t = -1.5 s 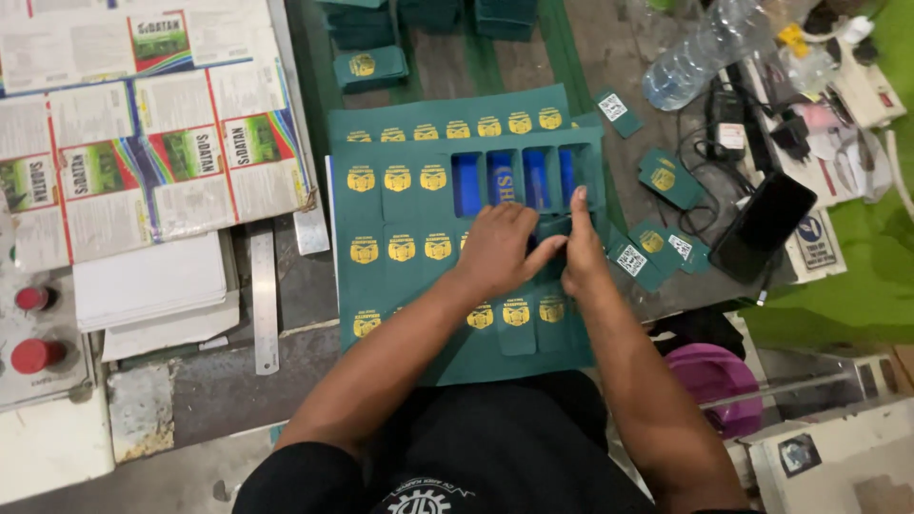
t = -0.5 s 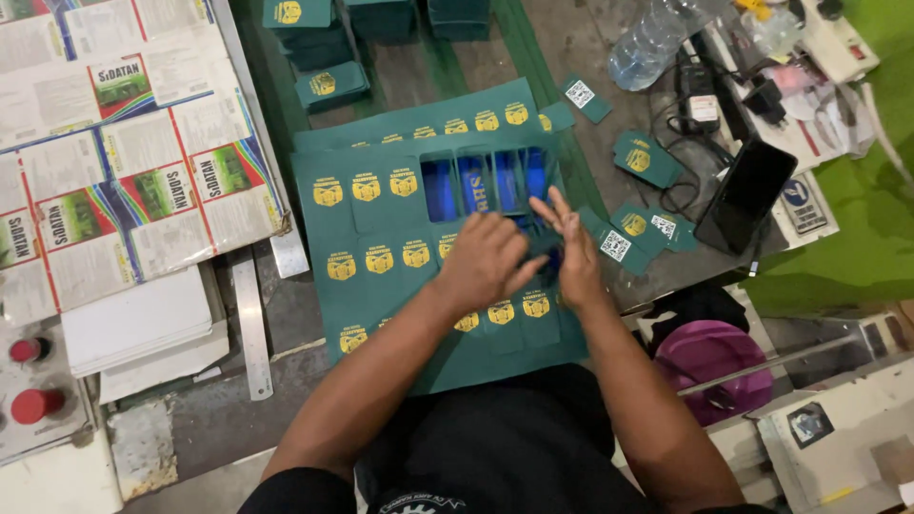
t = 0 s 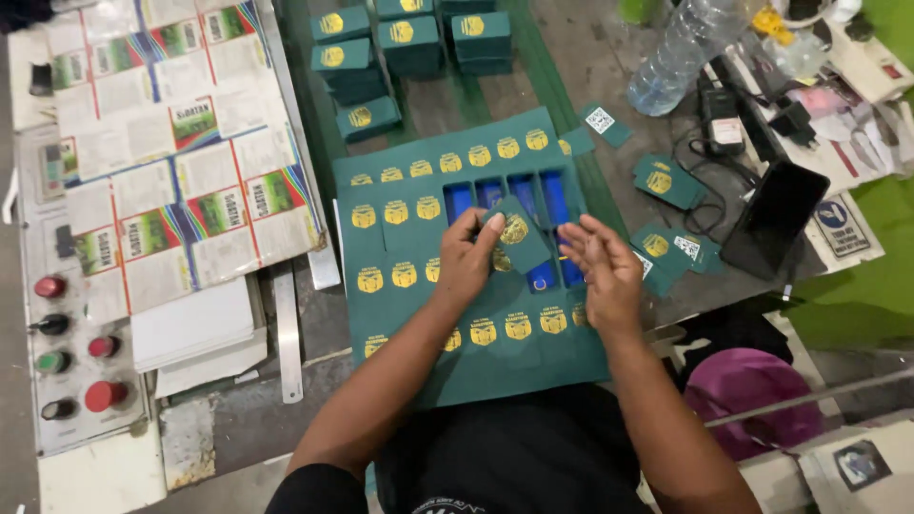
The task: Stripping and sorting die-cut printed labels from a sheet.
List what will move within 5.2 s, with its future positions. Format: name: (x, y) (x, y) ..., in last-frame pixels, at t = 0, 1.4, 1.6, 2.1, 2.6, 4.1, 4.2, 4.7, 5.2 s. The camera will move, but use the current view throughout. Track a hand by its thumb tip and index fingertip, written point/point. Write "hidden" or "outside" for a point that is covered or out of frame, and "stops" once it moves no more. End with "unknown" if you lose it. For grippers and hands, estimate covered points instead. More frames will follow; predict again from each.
stack of green die-cut labels: (518, 238) (488, 351) (491, 353) (488, 363) (484, 367) (481, 372) stops
left hand: (500, 222)/(502, 229) (438, 305)/(462, 319) (449, 304)/(477, 325) (468, 311)/(491, 343) (467, 313)/(488, 348) (466, 317)/(486, 353) stops
right hand: (595, 240)/(584, 220) (502, 379)/(491, 332) (510, 372)/(498, 333) (515, 372)/(503, 342) (515, 371)/(501, 343) (519, 370)/(498, 348) (520, 370)/(500, 349) (519, 371)/(507, 375) (519, 370)/(509, 378)

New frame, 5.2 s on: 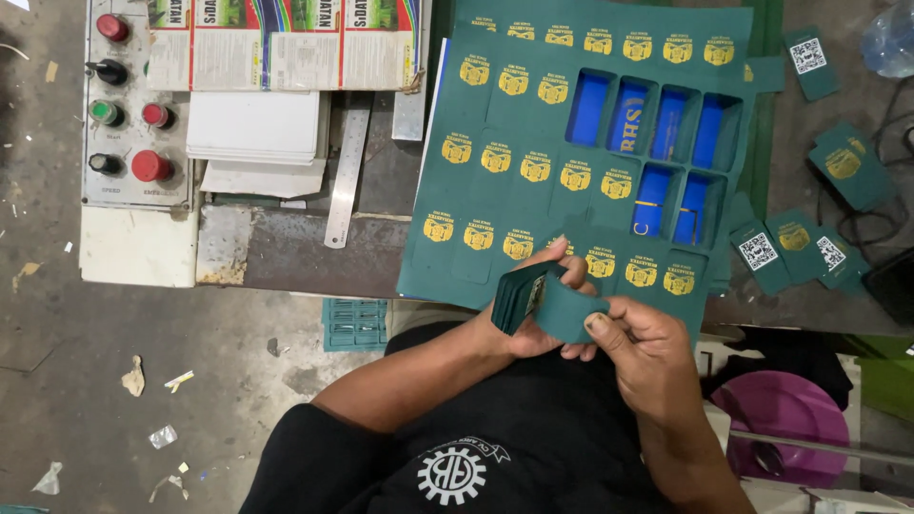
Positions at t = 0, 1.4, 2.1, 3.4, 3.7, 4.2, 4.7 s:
stack of green die-cut labels: (543, 304) (540, 305) (537, 304) (549, 303) (554, 304) (551, 304) (570, 297)
left hand: (556, 237)/(563, 288) (558, 238)/(561, 292) (558, 238)/(560, 289) (546, 231)/(563, 274) (563, 259)/(577, 288) (553, 233)/(566, 276) (549, 230)/(575, 259)
right hand: (593, 318)/(577, 321) (594, 316)/(574, 324) (593, 318)/(581, 312) (549, 339)/(577, 293) (580, 329)/(602, 272) (544, 339)/(577, 295) (628, 297)/(623, 291)

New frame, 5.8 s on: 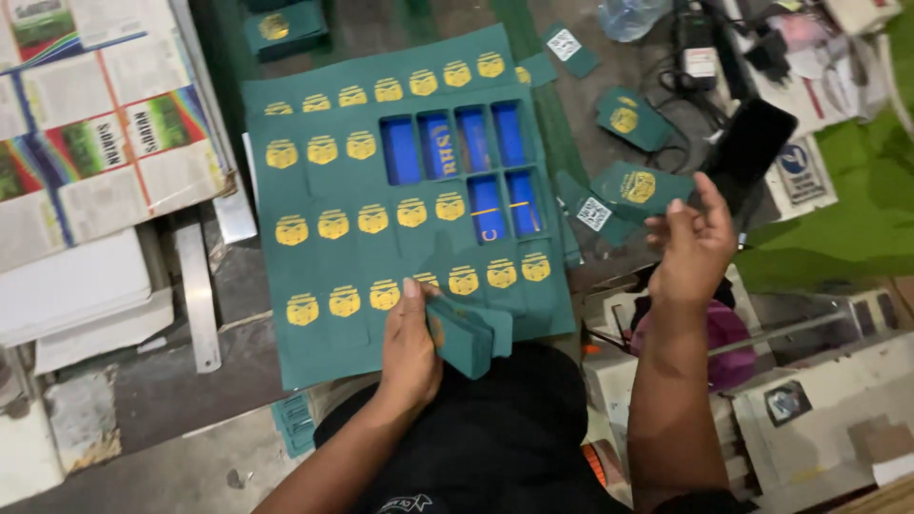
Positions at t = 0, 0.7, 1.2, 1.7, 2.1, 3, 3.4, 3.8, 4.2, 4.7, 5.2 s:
stack of green die-cut labels: (466, 334) (474, 417) (468, 402) (469, 398) (469, 398) (447, 282) (439, 280) (430, 279) (433, 272) (431, 253) (310, 50)
single green label: (643, 187) (643, 106) (641, 98) (639, 100) (643, 103) (629, 115) stops
left hand: (406, 284)/(440, 297) (443, 372)/(456, 370) (434, 374)/(448, 368) (433, 369)/(449, 359) (435, 365)/(449, 356) (405, 266)/(430, 260) (432, 304)/(413, 259) (420, 312)/(408, 258) (414, 300)/(391, 254) (401, 267)/(393, 236) (285, 61)/(270, 38)
right hand: (674, 204)/(701, 177) (696, 167)/(715, 149) (642, 134)/(658, 103) (637, 137)/(658, 91) (658, 114)/(680, 76) (469, 315)/(452, 273) (466, 290)/(455, 245) (460, 287)/(444, 248) (471, 273)/(464, 231) (500, 238)/(505, 192) (480, 246)/(489, 207)

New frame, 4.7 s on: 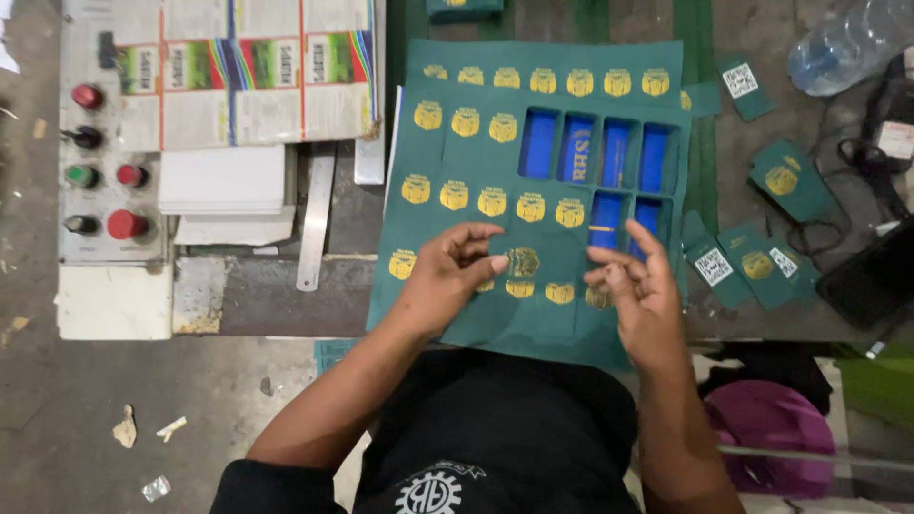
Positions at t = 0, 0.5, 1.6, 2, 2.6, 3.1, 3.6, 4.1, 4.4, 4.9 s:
stack of green die-cut labels: (540, 261) (487, 43) (473, 7) stops
left hand: (504, 265)/(504, 234) (459, 47)/(453, 24) (548, 122)/(546, 105) (609, 263)/(617, 245) (613, 284)/(622, 259) (623, 275)/(614, 260) (627, 275)/(621, 262) (622, 278)/(623, 264) (633, 271)/(627, 260) (631, 269)/(630, 251)
right hand: (606, 269)/(625, 226) (582, 270)/(604, 236) (579, 261)/(587, 240) (680, 284)/(687, 269) (643, 327)/(666, 311) (640, 327)/(664, 306) (656, 312)/(658, 301) (656, 346)/(660, 331) (688, 338)/(657, 325) (659, 330)/(663, 313)

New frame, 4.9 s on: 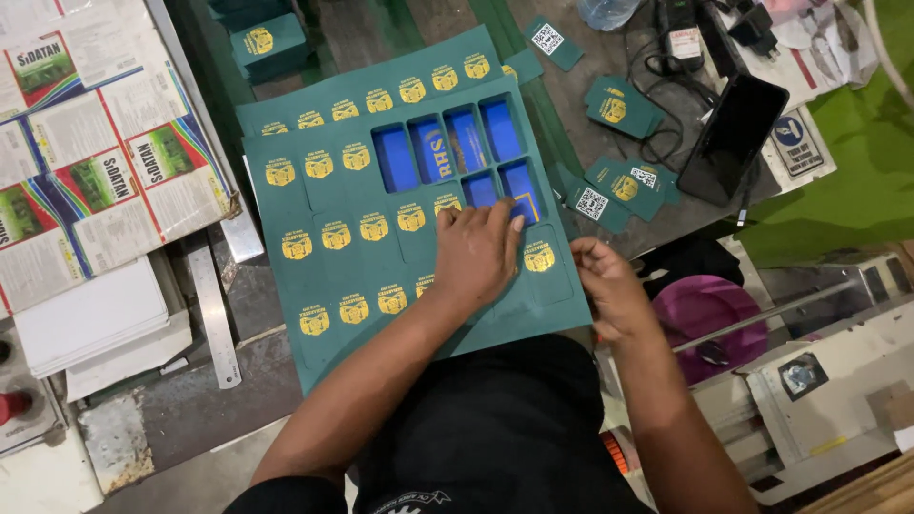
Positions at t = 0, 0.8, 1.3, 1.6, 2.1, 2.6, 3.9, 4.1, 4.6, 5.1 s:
stack of green die-cut labels: (544, 271) (548, 272) (552, 266) (548, 263) (555, 268) (552, 266) (408, 266) (413, 266) (431, 309) (443, 323)
left hand: (519, 222)/(511, 207) (521, 223)/(511, 198) (521, 219)/(507, 199) (519, 218)/(507, 196) (514, 215)/(506, 194) (541, 238)/(518, 236) (402, 291)/(364, 252) (392, 292)/(369, 255) (371, 270)/(388, 290) (390, 266)/(429, 292)
right hand: (569, 263)/(567, 248) (548, 236)/(533, 236) (553, 222)/(535, 236) (538, 236)/(525, 234) (562, 230)/(544, 235) (564, 212)/(540, 223) (438, 276)/(431, 224) (448, 272)/(434, 234) (463, 319)/(453, 279) (472, 327)/(454, 294)

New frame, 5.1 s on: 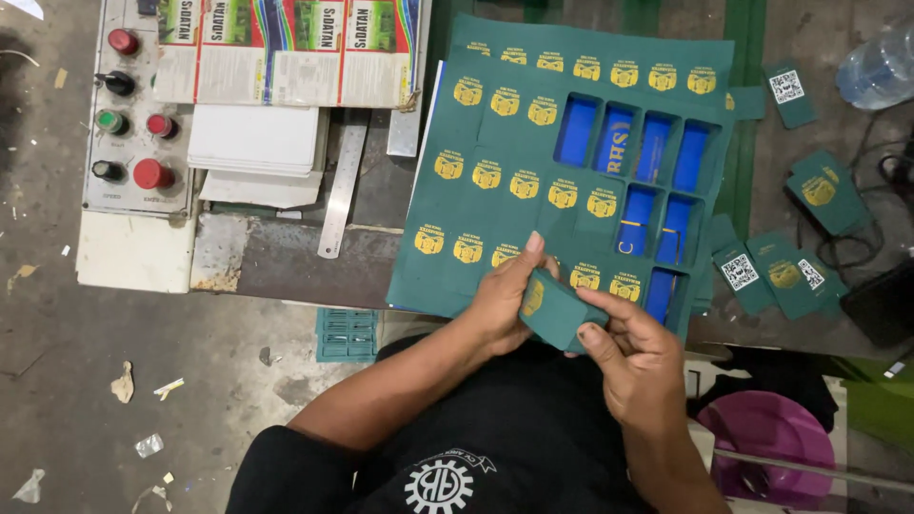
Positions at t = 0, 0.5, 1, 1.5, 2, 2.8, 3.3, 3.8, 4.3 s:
stack of green die-cut labels: (560, 311) (551, 321) (547, 320) (542, 315) (541, 314) (534, 293) (530, 272) stops
left hand: (531, 236)/(553, 277) (542, 251)/(564, 294) (542, 250)/(562, 295) (539, 246)/(553, 298) (535, 249)/(557, 293) (534, 226)/(553, 276) (534, 207)/(552, 258) (536, 200)/(553, 258) (542, 203)/(550, 265)
right hand: (584, 329)/(581, 291) (579, 338)/(581, 303) (581, 335)/(581, 302) (582, 328)/(576, 295) (585, 324)/(574, 293) (581, 303)/(574, 277) (589, 280)/(569, 264) (591, 286)/(568, 271) (591, 293)/(569, 275)

